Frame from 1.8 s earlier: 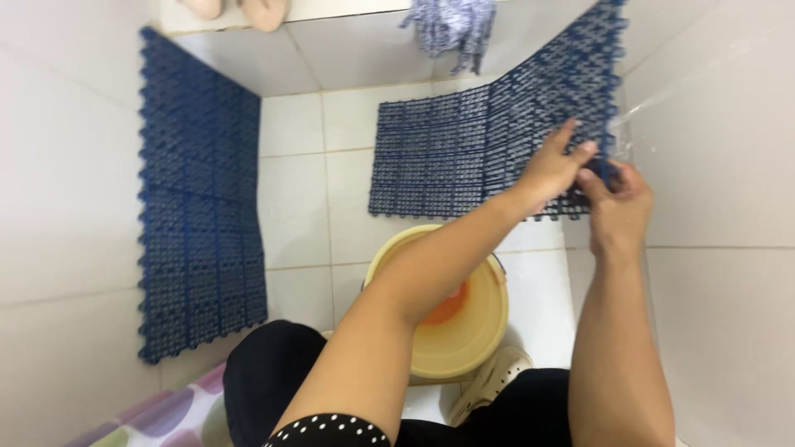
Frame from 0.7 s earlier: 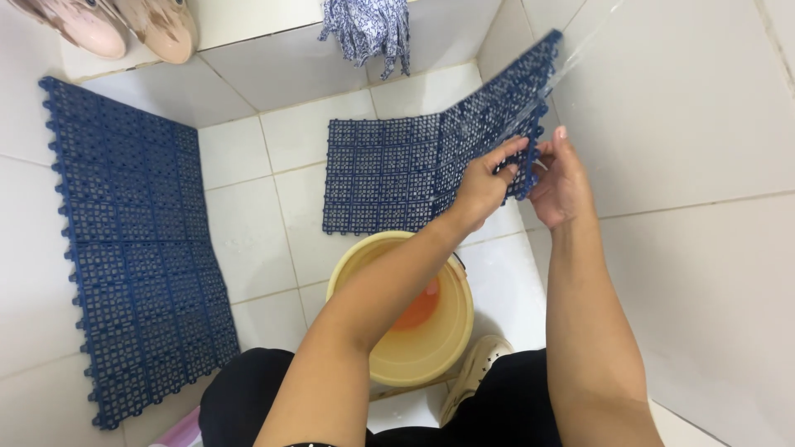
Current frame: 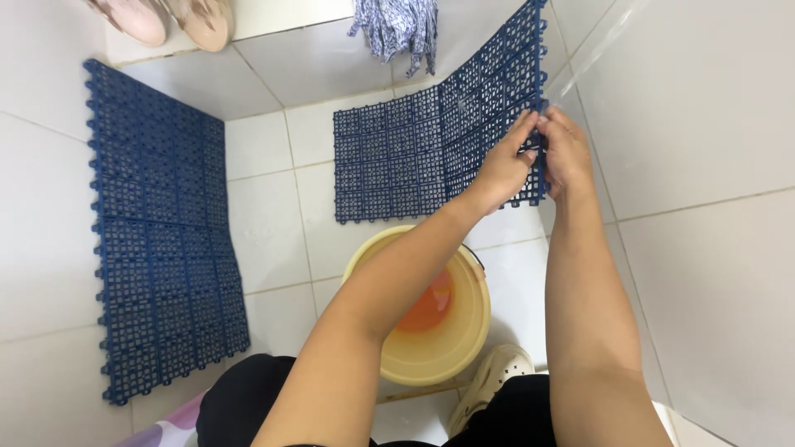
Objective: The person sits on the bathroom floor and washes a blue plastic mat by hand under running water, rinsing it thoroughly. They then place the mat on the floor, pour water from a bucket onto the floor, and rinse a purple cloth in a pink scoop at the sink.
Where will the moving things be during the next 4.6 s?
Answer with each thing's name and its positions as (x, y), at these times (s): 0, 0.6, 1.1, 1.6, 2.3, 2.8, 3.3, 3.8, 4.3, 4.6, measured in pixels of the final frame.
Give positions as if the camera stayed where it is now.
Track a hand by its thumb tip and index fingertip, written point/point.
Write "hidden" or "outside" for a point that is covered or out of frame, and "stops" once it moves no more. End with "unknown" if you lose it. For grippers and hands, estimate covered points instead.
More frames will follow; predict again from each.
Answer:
blue plastic grid mat: (447, 143) (463, 136) (467, 135) (453, 136) (448, 140) (470, 150) (456, 142) (418, 98) (419, 104) (444, 114)
left hand: (533, 155)/(535, 114) (528, 147)/(538, 123) (529, 126)/(534, 98) (523, 107)/(523, 93) (528, 108)/(525, 102) (540, 102)/(539, 80) (503, 106)/(505, 92) (506, 108)/(508, 106) (496, 129)/(511, 119) (450, 176)/(448, 149)
right hand: (542, 123)/(539, 107) (550, 111)/(548, 99) (552, 146)/(558, 116) (526, 136)/(532, 95) (531, 160)/(530, 116) (545, 144)/(552, 122) (550, 133)/(556, 117) (541, 119)/(565, 80) (508, 142)/(518, 120) (539, 149)/(537, 139)

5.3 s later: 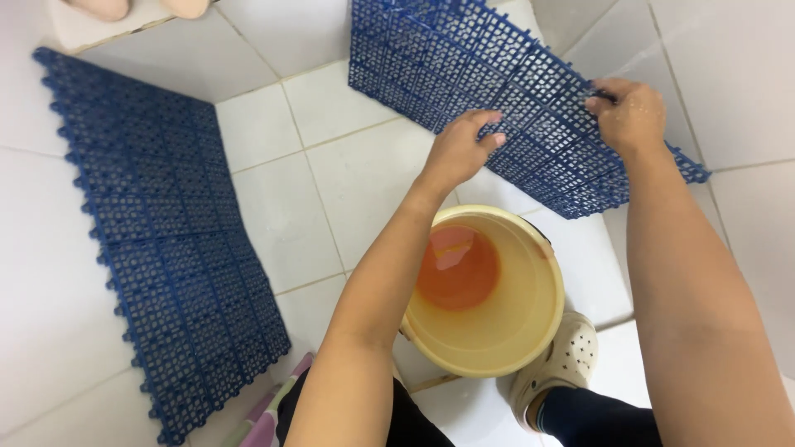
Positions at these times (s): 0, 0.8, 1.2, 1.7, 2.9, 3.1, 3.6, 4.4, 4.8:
blue plastic grid mat: (503, 99) (503, 92) (493, 84) (495, 85) (548, 117) (555, 118) (562, 125) (540, 120) (549, 123)
left hand: (503, 139)/(499, 116) (527, 138)/(529, 108) (528, 139)/(525, 112) (518, 141)/(514, 117) (518, 141)/(521, 116) (518, 142)/(522, 117) stops
right hand: (589, 102)/(599, 85) (586, 94)/(595, 77) (576, 102)/(577, 83) (587, 112)/(584, 74) (649, 151)/(650, 119) (658, 155)/(658, 123) (664, 166)/(667, 136) (587, 119)/(599, 96) (607, 115)/(609, 93)

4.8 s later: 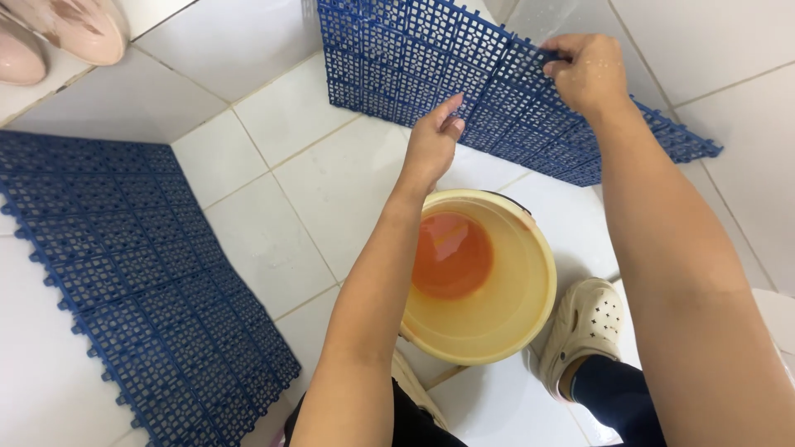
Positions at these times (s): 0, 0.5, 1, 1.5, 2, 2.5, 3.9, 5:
blue plastic grid mat: (493, 89) (516, 102) (529, 121) (526, 122) (522, 135) (545, 150) (553, 175) (570, 191)
left hand: (462, 121)/(462, 96) (462, 123)/(461, 97) (462, 124)/(461, 99) (462, 125)/(460, 99) (462, 125)/(460, 100) (458, 123)/(457, 98) (468, 135)/(468, 112) (460, 112)/(463, 96)
right hand: (549, 69)/(546, 46) (578, 87)/(578, 64) (588, 115)/(585, 91) (522, 67)/(531, 44) (516, 77)/(514, 50) (553, 96)/(549, 72) (498, 66)/(510, 33) (558, 82)/(561, 67)

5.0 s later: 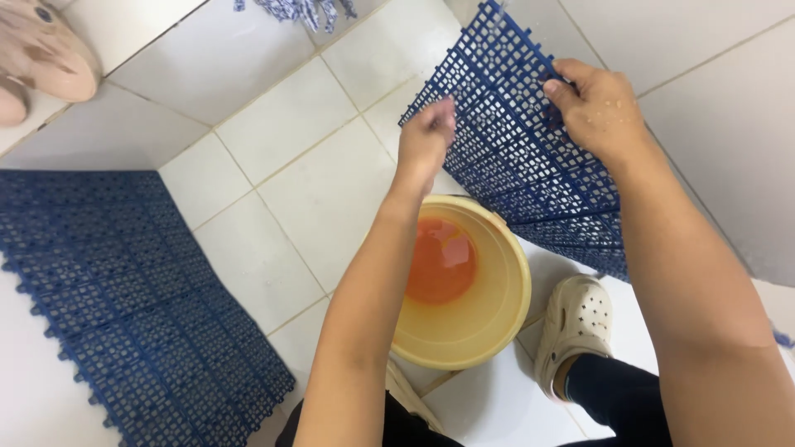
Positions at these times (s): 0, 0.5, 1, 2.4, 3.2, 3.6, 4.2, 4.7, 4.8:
blue plastic grid mat: (565, 192) (553, 158) (524, 147) (504, 154) (532, 165) (526, 162) (492, 120) (513, 134) (510, 133)
left hand: (454, 117)/(457, 101) (469, 20)/(469, 11) (441, 12)/(439, 3) (421, 27)/(420, 14) (407, 19)/(408, 9) (440, 25)/outside (387, 27)/(387, 4) outside outside
right hand: (549, 86)/(551, 71) (528, 71)/(527, 57) (486, 46)/(484, 26) (459, 13)/(476, 14) (465, 55)/(472, 43) (465, 53)/(480, 43) (448, 94)/(447, 40) (488, 68)/(483, 53) (488, 70)/(486, 61)

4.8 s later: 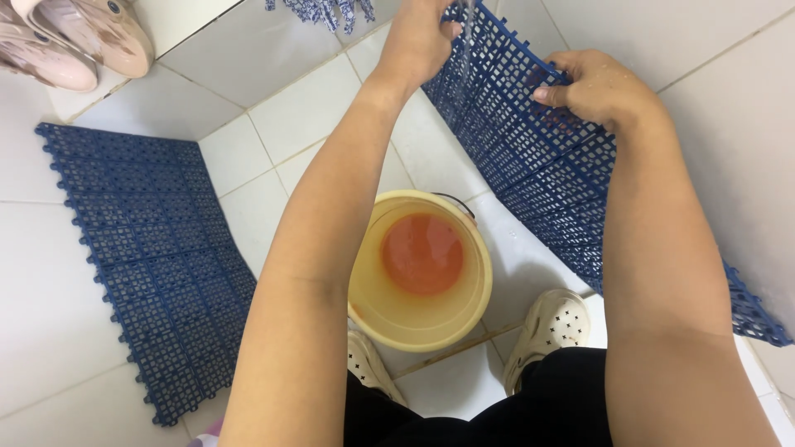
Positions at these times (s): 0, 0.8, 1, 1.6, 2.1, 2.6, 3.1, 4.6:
blue plastic grid mat: (553, 161) (538, 156) (536, 157) (529, 149) (531, 143) (543, 146) (544, 135) (512, 133)
left hand: (457, 23)/(454, 4) (472, 45)/(475, 31) (475, 37)/(483, 26) (464, 40)/(475, 23) (442, 40)/(455, 27) (450, 41)/(462, 31) (446, 45)/(459, 34) (482, 12)/outside
right hand: (538, 98)/(537, 88) (517, 86)/(514, 82) (517, 83)/(516, 78) (523, 68)/(522, 61) (535, 61)/(537, 55) (544, 67)/(547, 63) (553, 51)/(553, 40) (485, 58)/(501, 40)

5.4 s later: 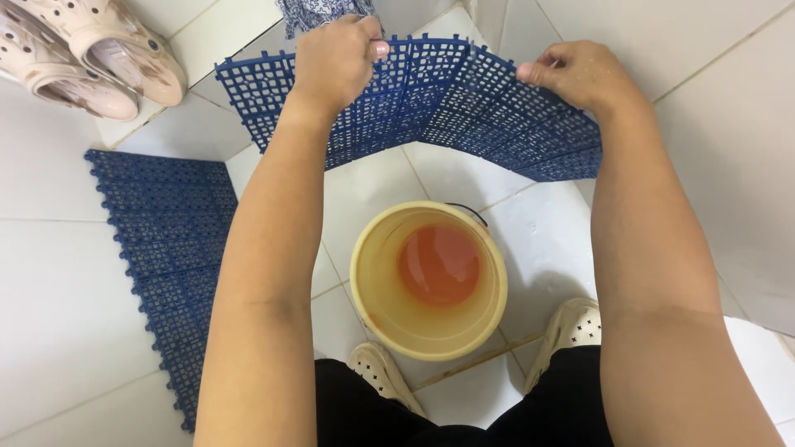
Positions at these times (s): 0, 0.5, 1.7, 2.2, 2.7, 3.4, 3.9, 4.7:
blue plastic grid mat: (447, 99) (427, 104) (422, 161) (255, 258) (216, 339) (209, 304) (209, 315) (230, 319)
yellow plastic bucket: (429, 281) (429, 281) (429, 281) (429, 281) (429, 281) (454, 298) (516, 137) (494, 123)
left hand: (388, 41)/(373, 39) (362, 96)/(352, 77) (391, 160)/(382, 149) (222, 244)/(209, 246) (171, 322)/(164, 327) (177, 332)/(156, 306) (195, 324)/(148, 307) (193, 324)/(156, 322)
right hand: (527, 71)/(542, 77) (493, 83)/(499, 73) (495, 125)/(501, 106) (355, 158)/(354, 106) (319, 241)/(305, 199) (459, 238)/(454, 231) (578, 148)/(582, 139) (529, 83)/(528, 83)

